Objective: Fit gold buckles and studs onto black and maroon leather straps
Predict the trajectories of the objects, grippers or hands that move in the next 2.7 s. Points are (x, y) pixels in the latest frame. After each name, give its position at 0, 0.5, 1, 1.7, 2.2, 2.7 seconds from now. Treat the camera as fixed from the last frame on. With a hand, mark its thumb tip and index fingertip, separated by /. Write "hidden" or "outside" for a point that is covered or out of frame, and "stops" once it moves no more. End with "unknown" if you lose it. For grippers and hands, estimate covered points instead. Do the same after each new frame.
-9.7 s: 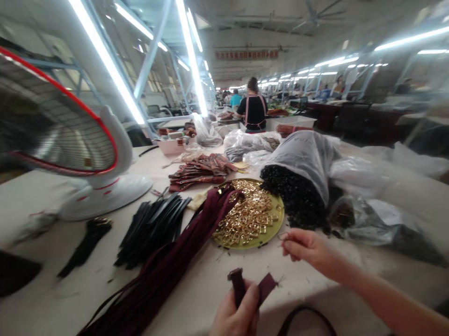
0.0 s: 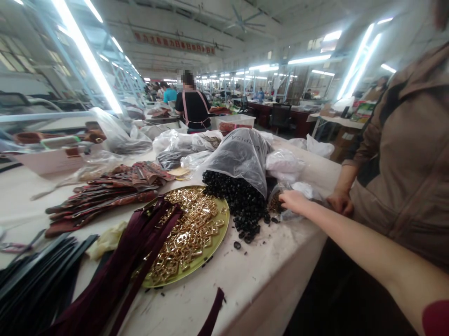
small gold metal ring: hidden hidden (235, 261) outside hidden hidden
right hand: (281, 205)/(282, 203) (270, 201)/(271, 197) (234, 247)/(236, 260) outside outside outside

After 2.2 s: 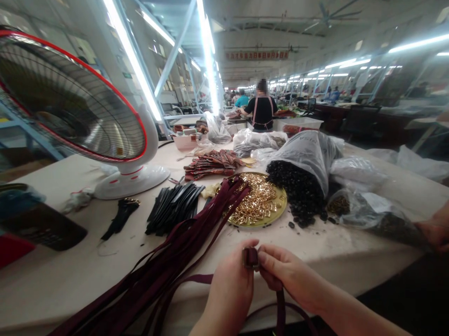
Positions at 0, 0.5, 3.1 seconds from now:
maroon strap with gold buckle: (251, 259) (252, 253) outside
left hand: (250, 258)/(256, 246) (250, 259)/(248, 239) outside
right hand: (258, 253)/(261, 269) (258, 245)/(252, 248) outside

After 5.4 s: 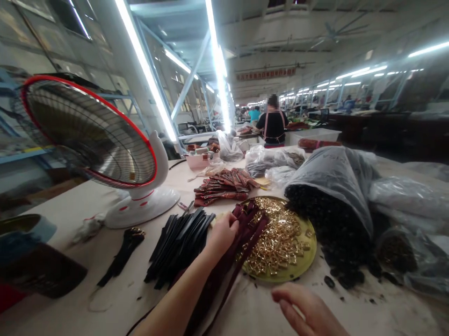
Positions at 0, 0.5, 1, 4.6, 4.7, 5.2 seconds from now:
maroon strap with gold buckle: (236, 218) (255, 327) outside hidden outside outside
small gold metal ring: hidden hidden hidden (363, 279) (334, 311) outside
left hand: (241, 224)/(240, 225) outside/(277, 327) outside unknown

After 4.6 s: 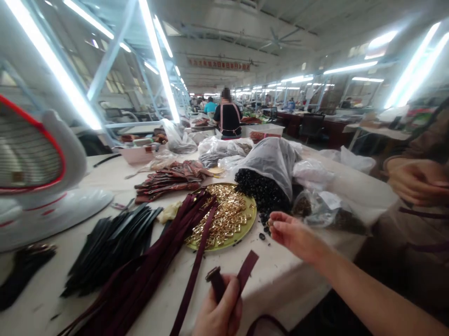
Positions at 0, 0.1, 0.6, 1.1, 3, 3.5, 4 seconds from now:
maroon strap with gold buckle: hidden (219, 284) (211, 293) (220, 306) (185, 326) outside hidden
small gold metal ring: (271, 224) (249, 249) (225, 291) hidden hidden hidden hidden
maroon strap with gold buckle: (196, 269) (196, 269) (196, 269) (196, 269) (196, 269) (196, 269) outside
right hand: (274, 223)/(273, 216) (255, 248)/(254, 239) (232, 293)/(229, 285) (233, 304)/(234, 318) (294, 327)/(280, 317) unknown

